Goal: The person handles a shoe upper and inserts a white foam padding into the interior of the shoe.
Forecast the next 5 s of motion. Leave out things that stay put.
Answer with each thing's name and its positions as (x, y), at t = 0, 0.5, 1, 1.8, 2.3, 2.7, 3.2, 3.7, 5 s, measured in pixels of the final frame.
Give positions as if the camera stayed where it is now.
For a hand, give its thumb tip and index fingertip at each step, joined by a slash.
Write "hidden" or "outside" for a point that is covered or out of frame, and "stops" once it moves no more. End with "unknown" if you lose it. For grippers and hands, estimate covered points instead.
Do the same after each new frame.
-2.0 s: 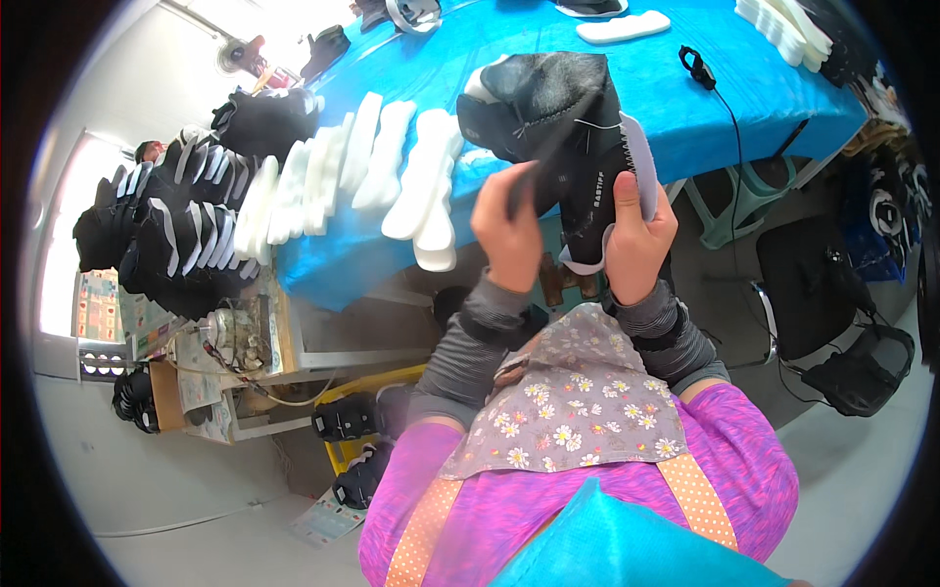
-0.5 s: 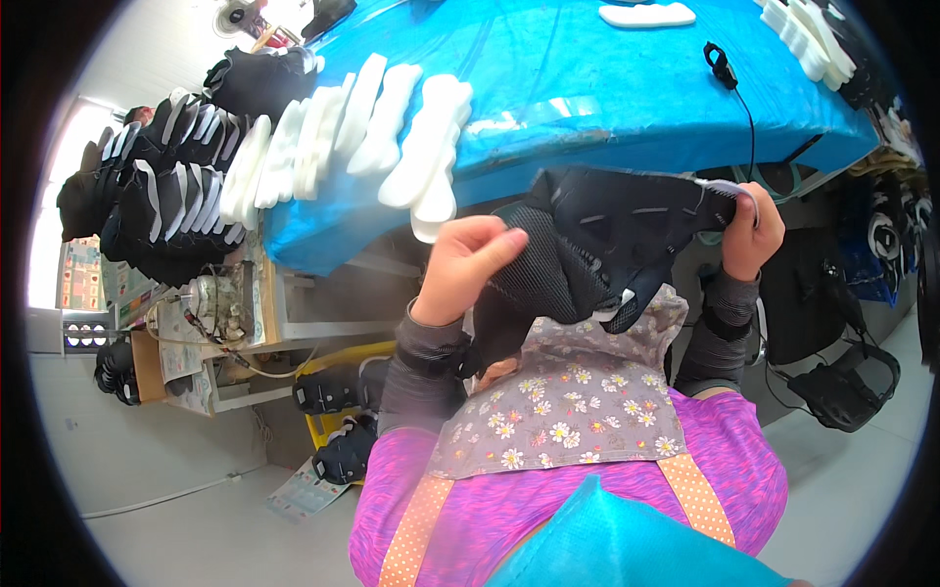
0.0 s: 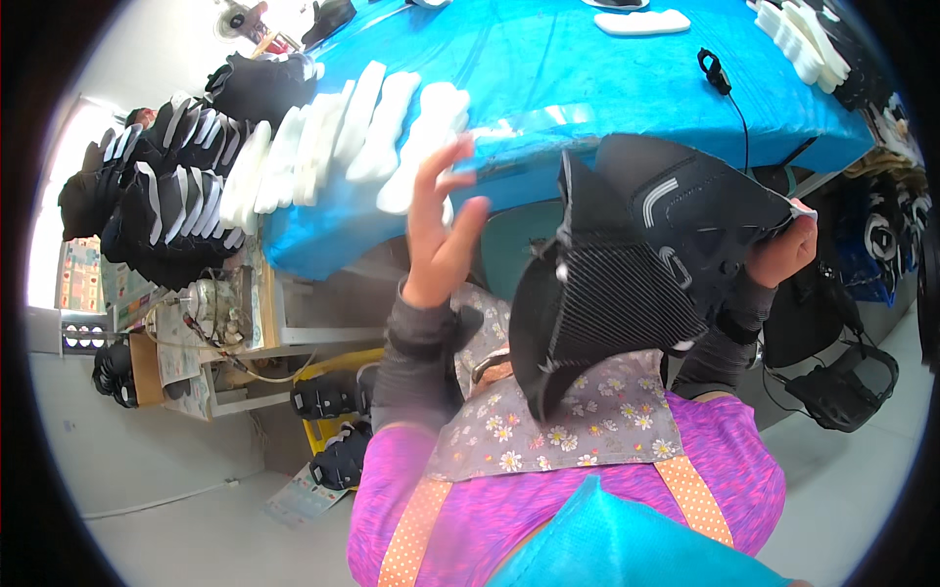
black shoe upper: (639, 249) (625, 206) (671, 226) (724, 254) (662, 216) (666, 216) (631, 285) (628, 292) (556, 216)
white foam padding: hidden (683, 241) (649, 233) (643, 182) (635, 139) (595, 201) (557, 293) (545, 299) (500, 205)
left hand: (476, 197)/(460, 144) (494, 167)/(487, 162) (490, 200)/(508, 170) (466, 109)/(453, 80) (538, 200)/(555, 193) (549, 277)/(567, 296) (594, 397)/(616, 420) (581, 399)/(602, 434) (547, 238)/(541, 217)
right hand: (810, 221)/(786, 198) (794, 193)/(776, 176) (801, 196)/(779, 176) (825, 216)/(807, 192) (796, 199)/(776, 177) (751, 217)/(749, 192) (616, 362)/(609, 318) (613, 322)/(596, 289) (562, 241)/(567, 216)

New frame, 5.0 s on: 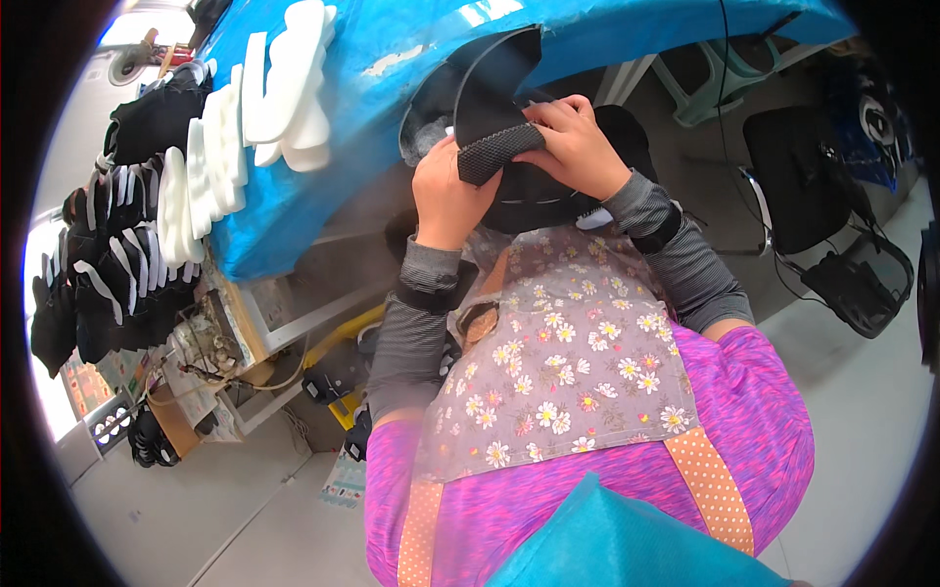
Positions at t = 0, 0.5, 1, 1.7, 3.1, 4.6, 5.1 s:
left hand: (501, 161)/(487, 138) (495, 112)/(476, 117) (511, 116)/(498, 114) (503, 127)/(492, 133) (505, 119)/(498, 120) (507, 121)/(506, 118) (512, 118)/(509, 112)
right hand: (522, 160)/(521, 129) (508, 122)/(528, 128) (517, 125)/(522, 137) (503, 128)/(517, 143) (522, 109)/(535, 133) (528, 101)/(542, 125) (518, 109)/(539, 129)

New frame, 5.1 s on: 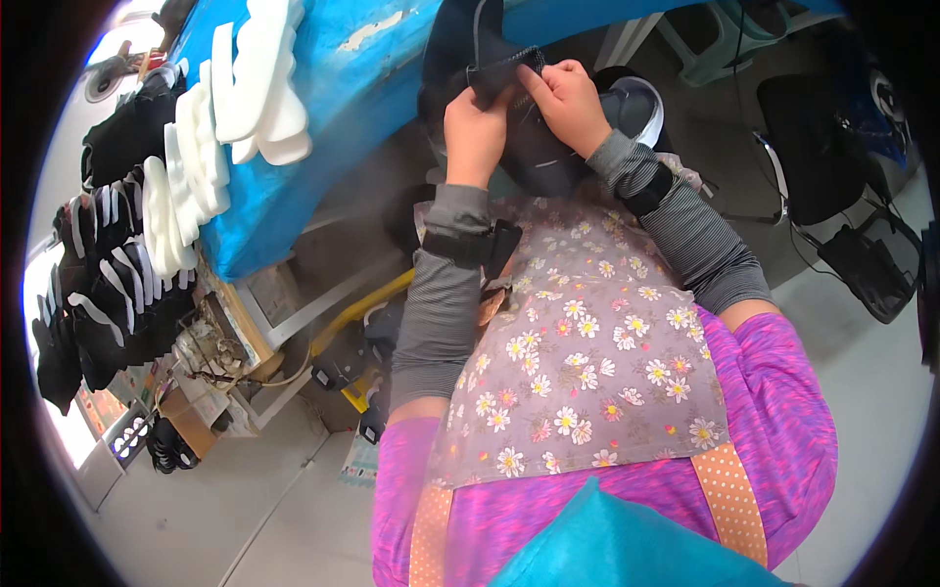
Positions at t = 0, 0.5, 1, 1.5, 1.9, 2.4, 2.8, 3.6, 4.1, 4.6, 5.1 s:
black shoe upper: (517, 95) (516, 96) (518, 101) (517, 101) (524, 95) (526, 94) (503, 102) (486, 115) (484, 120) (499, 104) (514, 104)
left hand: (511, 84)/(506, 78) (500, 86)/(502, 75) (501, 91)/(499, 79) (505, 88)/(504, 80) (502, 89)/(491, 91) (500, 97)/(497, 93) (496, 116)/(481, 99) (424, 112)/(425, 116) (471, 161)/(468, 162) (440, 56)/(423, 68) (496, 40)/(478, 56)
right hand: (517, 74)/(541, 96) (505, 78)/(530, 97) (503, 82)/(531, 103) (503, 83)/(528, 99) (509, 57)/(531, 78) (622, 127)/(614, 133) (569, 119)/(544, 110) (571, 122)/(545, 114) (578, 121)/(542, 118) (578, 125)/(549, 102) (572, 133)/(552, 112)

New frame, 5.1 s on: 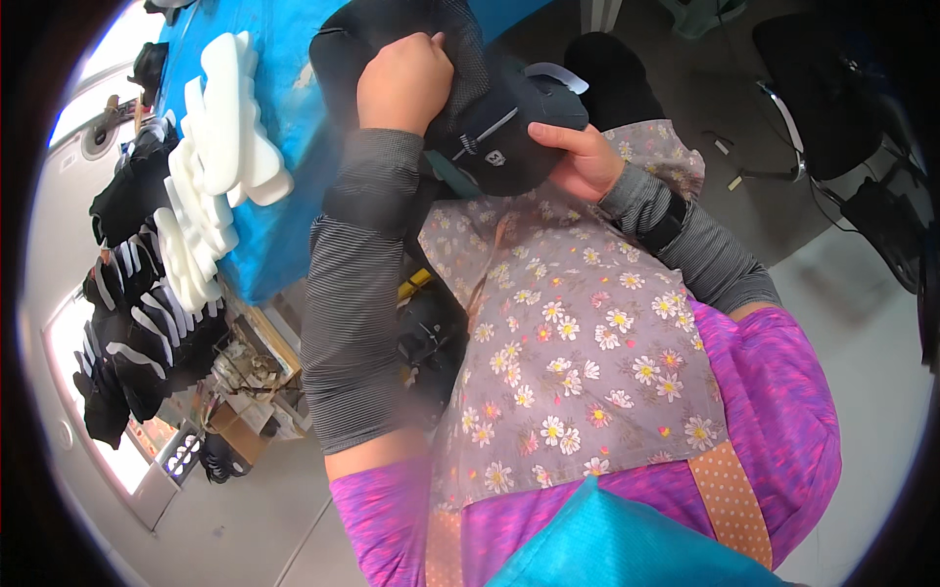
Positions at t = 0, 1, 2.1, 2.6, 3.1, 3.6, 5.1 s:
black shoe upper: (470, 106) (472, 108) (485, 124) (470, 112) (461, 117) (470, 120) (482, 121)
left hand: (437, 42)/(427, 61) (437, 71)/(432, 78) (455, 88)/(452, 90) (433, 75)/(441, 84) (402, 91)/(417, 101) (405, 65)/(376, 68) (440, 57)/(421, 60)
right hand: (532, 126)/(510, 106) (519, 131)/(498, 117) (532, 131)/(509, 125) (519, 155)/(503, 125) (520, 141)/(501, 123) (528, 122)/(507, 104) (525, 120)/(503, 110)

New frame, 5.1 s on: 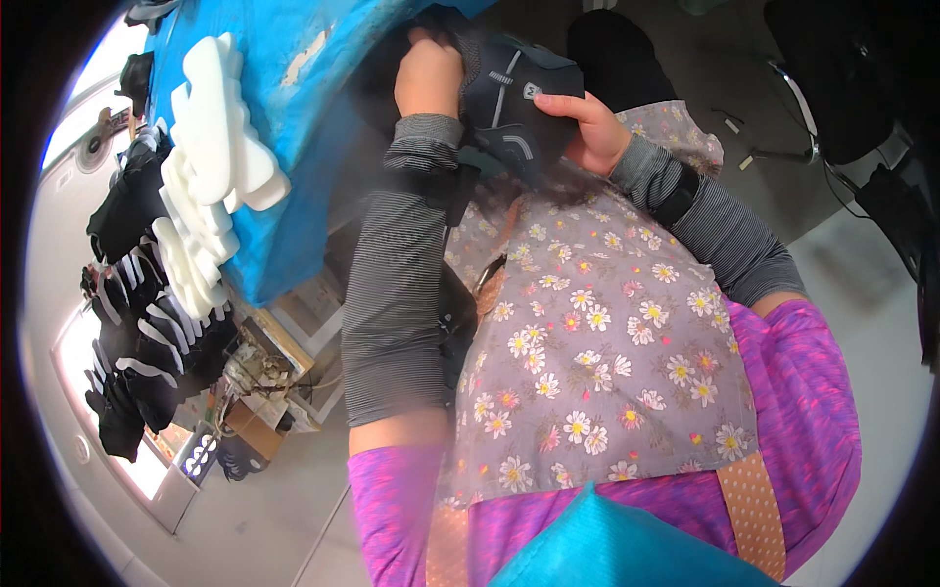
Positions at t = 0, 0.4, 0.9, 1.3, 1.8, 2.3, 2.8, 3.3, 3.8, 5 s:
black shoe upper: (492, 100) (499, 94) (480, 94) (473, 86) (469, 101) (470, 101) (496, 87) (493, 97) (501, 94) (512, 107)
left hand: (443, 35)/(424, 39) (444, 34)/(424, 41) (424, 41)/(421, 52) (399, 57)/(386, 59) (418, 137)/(427, 141) (383, 94)/(369, 92) (402, 13)/(379, 11) (405, 62)/(405, 70) (437, 50)/(441, 42) (466, 77)/(459, 55)
right hand: (539, 97)/(514, 88) (542, 94)/(521, 85) (558, 99)/(526, 87) (525, 118)/(513, 108) (530, 131)/(512, 110) (529, 127)/(515, 107) (553, 75)/(533, 65) (548, 80)/(529, 70) (560, 76)/(538, 63) (563, 81)/(536, 75)

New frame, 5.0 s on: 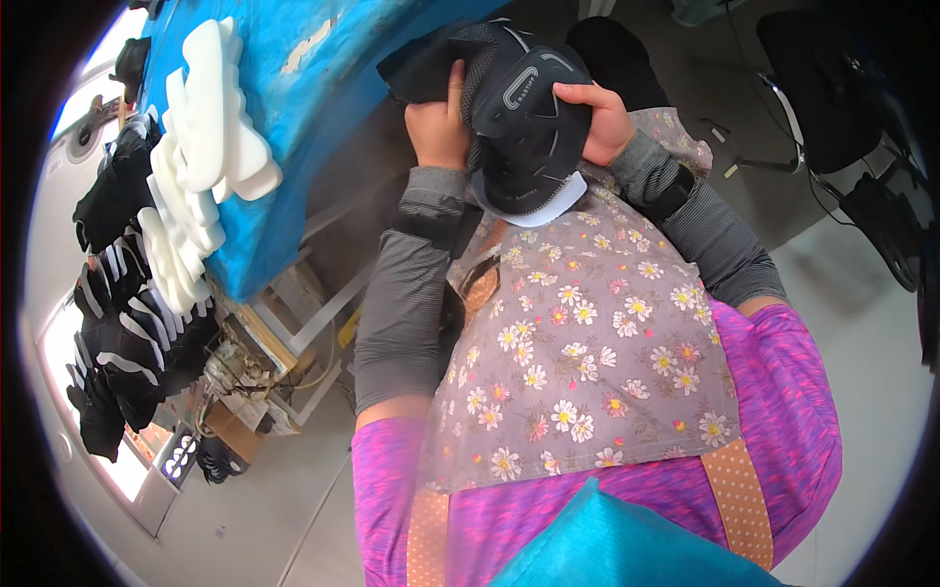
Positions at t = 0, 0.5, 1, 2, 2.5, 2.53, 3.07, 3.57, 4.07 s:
left hand: (464, 78)/(458, 57) (442, 85)/(453, 46) (456, 81)/(446, 51) (457, 85)/(444, 45) (441, 76)/(441, 53) (442, 81)/(440, 53) (462, 81)/(441, 50) (458, 76)/(434, 53) (451, 96)/(437, 56)

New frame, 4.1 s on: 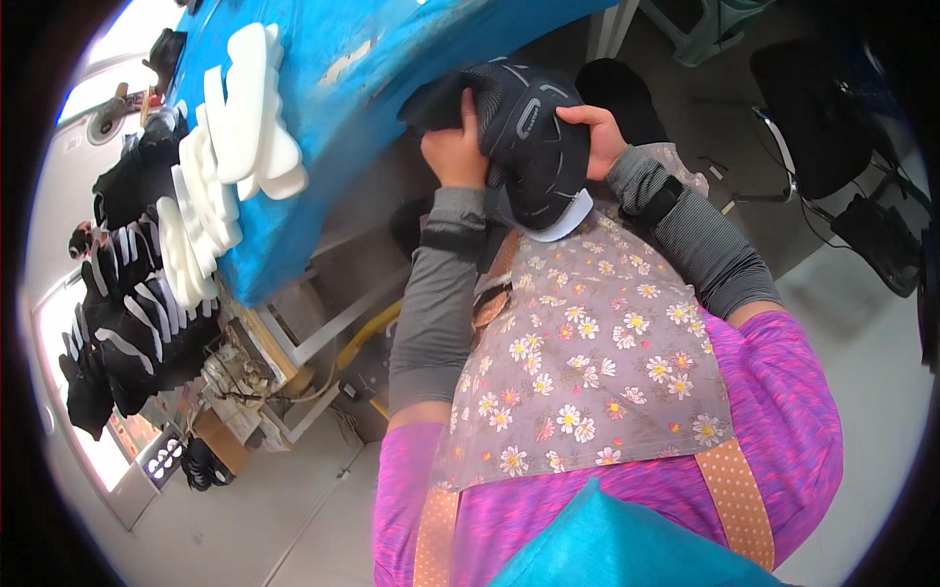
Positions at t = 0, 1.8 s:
right hand: (558, 110)/(533, 116) (583, 77)/(534, 95)

